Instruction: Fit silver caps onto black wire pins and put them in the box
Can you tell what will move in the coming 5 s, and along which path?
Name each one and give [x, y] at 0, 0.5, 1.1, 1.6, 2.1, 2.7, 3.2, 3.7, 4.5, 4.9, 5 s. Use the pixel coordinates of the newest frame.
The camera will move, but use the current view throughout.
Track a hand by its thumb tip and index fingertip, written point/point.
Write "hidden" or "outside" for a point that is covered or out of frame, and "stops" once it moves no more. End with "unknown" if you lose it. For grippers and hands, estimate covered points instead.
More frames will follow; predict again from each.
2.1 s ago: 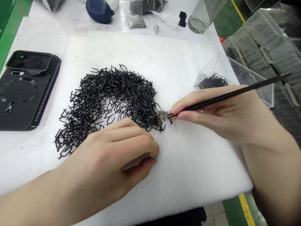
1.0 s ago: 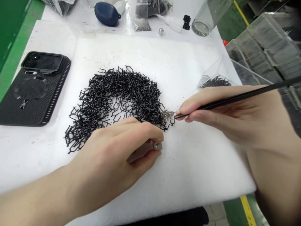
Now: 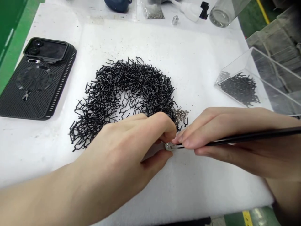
black tweezers: [240, 138] [238, 138] [234, 137] [235, 135] [243, 132] [248, 132] [259, 105] [269, 99] [257, 102] stops
right hand: [187, 155]/[188, 159] [188, 157]/[188, 158] [186, 155]/[185, 154] [187, 150]/[187, 153] [186, 149]/[189, 153] [184, 149]/[190, 156] [193, 123]/[197, 130] [189, 127]/[193, 129] [191, 120]/[189, 127] [191, 122]/[190, 126] [190, 123]/[189, 125]

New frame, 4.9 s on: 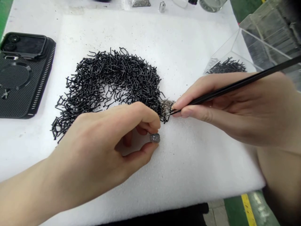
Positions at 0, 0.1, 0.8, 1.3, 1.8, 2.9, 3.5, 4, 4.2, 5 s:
black tweezers: [236, 85] [236, 85] [237, 87] [238, 86] [238, 84] [215, 120] [214, 119] [214, 120] [215, 117] [274, 128]
left hand: [141, 137]/[150, 135] [142, 136]/[150, 134] [140, 134]/[150, 134] [140, 135]/[151, 135] [141, 133]/[152, 135] [147, 134]/[153, 135] [150, 136]/[153, 135] [149, 136]/[152, 135] [149, 136]/[153, 135] [145, 139]/[153, 138]
right hand: [175, 111]/[175, 115] [174, 112]/[174, 115] [177, 111]/[176, 115] [176, 111]/[175, 115] [177, 110]/[179, 113] [171, 139]/[172, 137] [171, 143]/[171, 138] [169, 142]/[169, 138] [171, 140]/[171, 136] [221, 117]/[215, 104]

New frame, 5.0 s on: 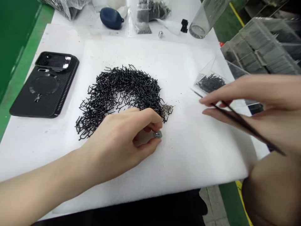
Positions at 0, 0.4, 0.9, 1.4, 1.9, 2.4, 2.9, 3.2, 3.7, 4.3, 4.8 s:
black tweezers: [238, 122] [216, 149] stops
small silver metal block: [158, 134] [158, 135] [160, 135] [159, 136] [157, 136] [153, 131] [149, 117] [151, 114] [152, 112] [153, 108] [152, 101]
black wire pin: hidden hidden hidden [132, 65] [153, 75] [178, 86] [183, 78] [176, 91] [174, 93] [172, 97] [172, 98]
left hand: [149, 135]/[156, 134] [151, 135]/[157, 135] [152, 135]/[159, 135] [153, 136]/[159, 136] [153, 136]/[159, 136] [149, 131]/[159, 129] [157, 128]/[153, 117] [160, 133]/[157, 107] [160, 125]/[165, 105] [161, 120]/[159, 100] [166, 114]/[156, 91]
right hand: [208, 117]/[202, 107] [220, 134]/[204, 123] [138, 90]/[132, 90] [134, 66]/[135, 71] [153, 85]/[160, 77] [177, 85]/[181, 74] [173, 89]/[180, 73] [172, 100]/[184, 97] [168, 106]/[168, 117] [172, 99]/[167, 117] [169, 99]/[173, 87]

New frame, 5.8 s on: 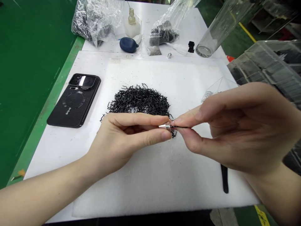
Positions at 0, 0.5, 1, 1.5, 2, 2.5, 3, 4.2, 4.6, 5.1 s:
small silver metal block: [165, 127] [165, 128] [166, 130] [166, 129] [164, 128] [163, 125] hidden [169, 150] stops
black wire pin: [181, 127] [180, 129] [179, 132] [179, 131] [178, 129] [198, 119] [194, 116] [197, 111] [201, 111] [197, 101]
left hand: [177, 138]/[170, 123] [190, 139]/[172, 124] [174, 141]/[173, 125] [176, 140]/[171, 126] [186, 147]/[170, 126] [179, 139]/[174, 117] [167, 154]/[166, 163] [168, 163]/[205, 120] [169, 159]/[208, 120] [169, 152]/[191, 105]
right hand: [180, 126]/[194, 123] [162, 144]/[171, 125] [178, 128]/[189, 132] [174, 130]/[191, 132] [176, 131]/[191, 134] [194, 120]/[201, 123] [184, 117]/[207, 111] [185, 116]/[212, 110] [188, 114]/[216, 111] [194, 101]/[214, 97]

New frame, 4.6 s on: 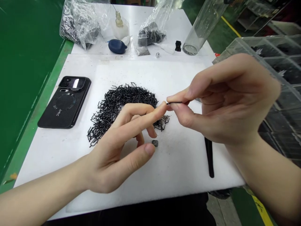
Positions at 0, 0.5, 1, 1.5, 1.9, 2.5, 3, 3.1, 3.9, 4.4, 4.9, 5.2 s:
black tweezers: [209, 152] [209, 152] [209, 152] [209, 152] [215, 151] [175, 107] [193, 112] [193, 110] [193, 113] [193, 112] stops
small silver metal block: [155, 143] [155, 143] [155, 143] [170, 141] [159, 143] [151, 142] [155, 137] stops
black wire pin: [175, 102] [173, 94] hidden hidden hidden hidden hidden hidden hidden hidden hidden hidden
left hand: [152, 148]/[177, 108] [154, 143]/[167, 98] [153, 144]/[164, 139] [153, 143]/[162, 143] [152, 144]/[157, 142] [158, 144]/[152, 146] [152, 142]/[153, 147] [152, 143]/[155, 148] [151, 142]/[155, 146] [151, 141]/[155, 146] [153, 141]/[155, 146] [151, 143]/[155, 147]
right hand: [166, 106]/[185, 101] [172, 95]/[185, 89] unknown

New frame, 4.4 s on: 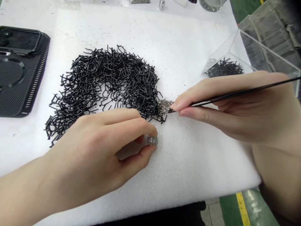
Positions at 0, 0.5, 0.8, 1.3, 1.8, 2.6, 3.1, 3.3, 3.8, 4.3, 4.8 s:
black tweezers: [235, 94] [233, 91] [232, 93] [233, 85] [231, 86] [233, 87] [234, 86] [233, 89] [233, 91] [232, 88] [230, 90]
right hand: [174, 111]/[177, 117] [174, 109]/[177, 114] [174, 111]/[176, 119] [174, 109]/[176, 117] [173, 109]/[176, 115] [172, 110]/[174, 116] [173, 106]/[172, 112] [173, 109]/[175, 110] [171, 109]/[172, 109] [169, 111]/[169, 115] [171, 111]/[171, 116]

